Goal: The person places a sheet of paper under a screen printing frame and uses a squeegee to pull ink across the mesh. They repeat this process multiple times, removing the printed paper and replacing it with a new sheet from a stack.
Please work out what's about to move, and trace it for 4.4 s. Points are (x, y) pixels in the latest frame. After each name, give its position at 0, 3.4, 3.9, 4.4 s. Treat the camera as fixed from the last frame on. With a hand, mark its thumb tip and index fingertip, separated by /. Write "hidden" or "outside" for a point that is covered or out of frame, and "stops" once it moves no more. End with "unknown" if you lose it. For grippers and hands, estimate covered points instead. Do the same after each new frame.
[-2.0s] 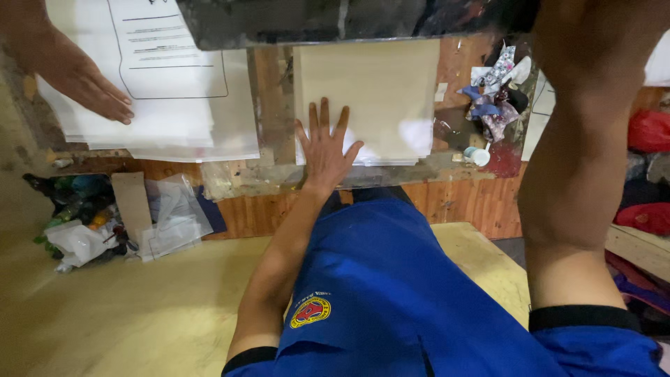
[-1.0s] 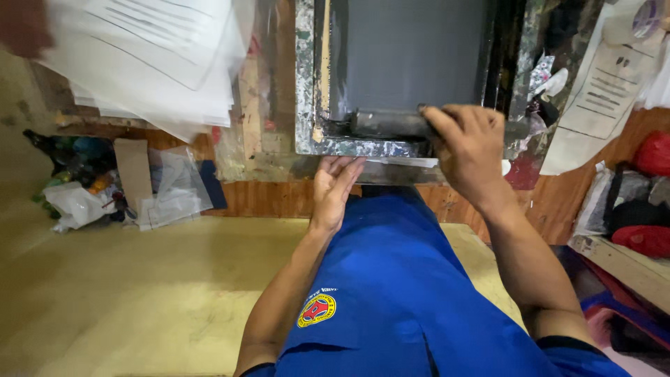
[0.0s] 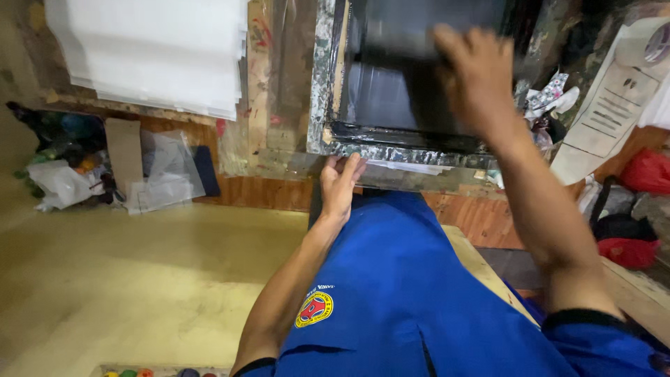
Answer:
white paper sheet: (403, 168) (311, 73) (201, 39) (216, 29)
left hand: (357, 154)/(352, 151) (194, 93)/(170, 85) (119, 99)/(103, 97) (397, 171)/(387, 136)

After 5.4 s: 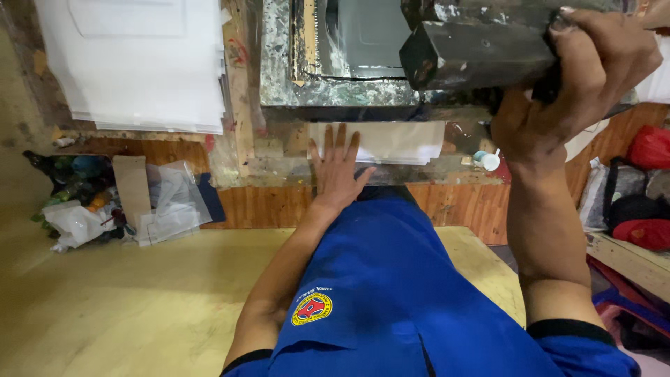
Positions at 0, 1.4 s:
ink-stained screen printing frame: (403, 42) (382, 40)
white paper sheet: (379, 140) (383, 156)
left hand: (373, 168)/(356, 132) (341, 164)/(332, 157)

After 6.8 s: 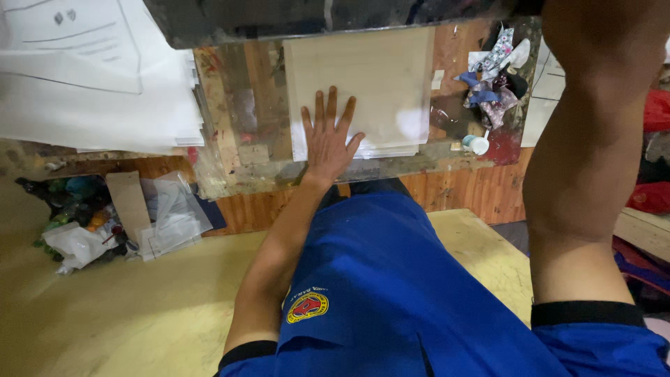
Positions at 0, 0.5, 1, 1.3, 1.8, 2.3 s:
ink-stained screen printing frame: hidden hidden (401, 49) (371, 40) (352, 43) (349, 52)
black squeegee: hidden hidden (446, 26) (418, 88) outside outside
white paper sheet: (361, 89) (357, 95) (357, 152) stops
left hand: (364, 133)/(354, 98) (362, 135)/(352, 100) (364, 158)/(340, 116) (333, 194)/(306, 157) (320, 170)/(311, 163) (319, 165)/(310, 161)

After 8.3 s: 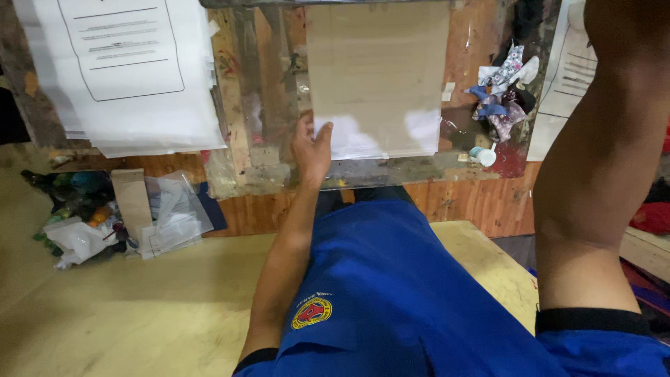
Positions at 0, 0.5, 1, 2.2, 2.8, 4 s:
ink-stained screen printing frame: hidden hidden (385, 53) (368, 54) (369, 66) (361, 63)
black squeegee: hidden hidden (477, 42) outside (382, 123) hidden
white paper sheet: (377, 82) (372, 89) (371, 140) stops
left hand: (327, 124)/(309, 115) (320, 120)/(310, 102) (335, 158)/(314, 148) (336, 172)/(319, 161) (328, 158)/(321, 157) (322, 165)/(317, 164)

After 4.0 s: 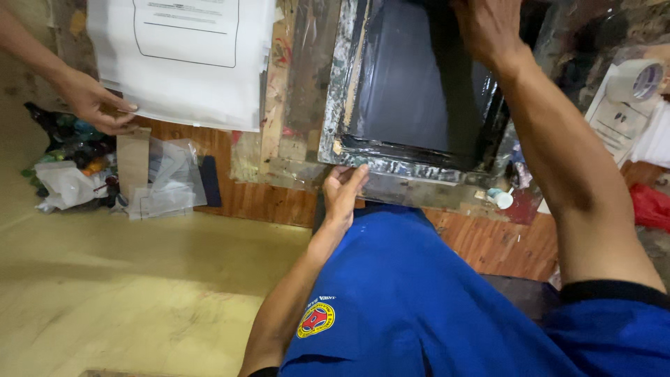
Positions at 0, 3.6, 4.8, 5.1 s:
ink-stained screen printing frame: (429, 79) hidden hidden (531, 58)
left hand: (364, 168)/(357, 166) (411, 166)/(411, 124) (446, 135)/(441, 89) (459, 149)/(433, 107)

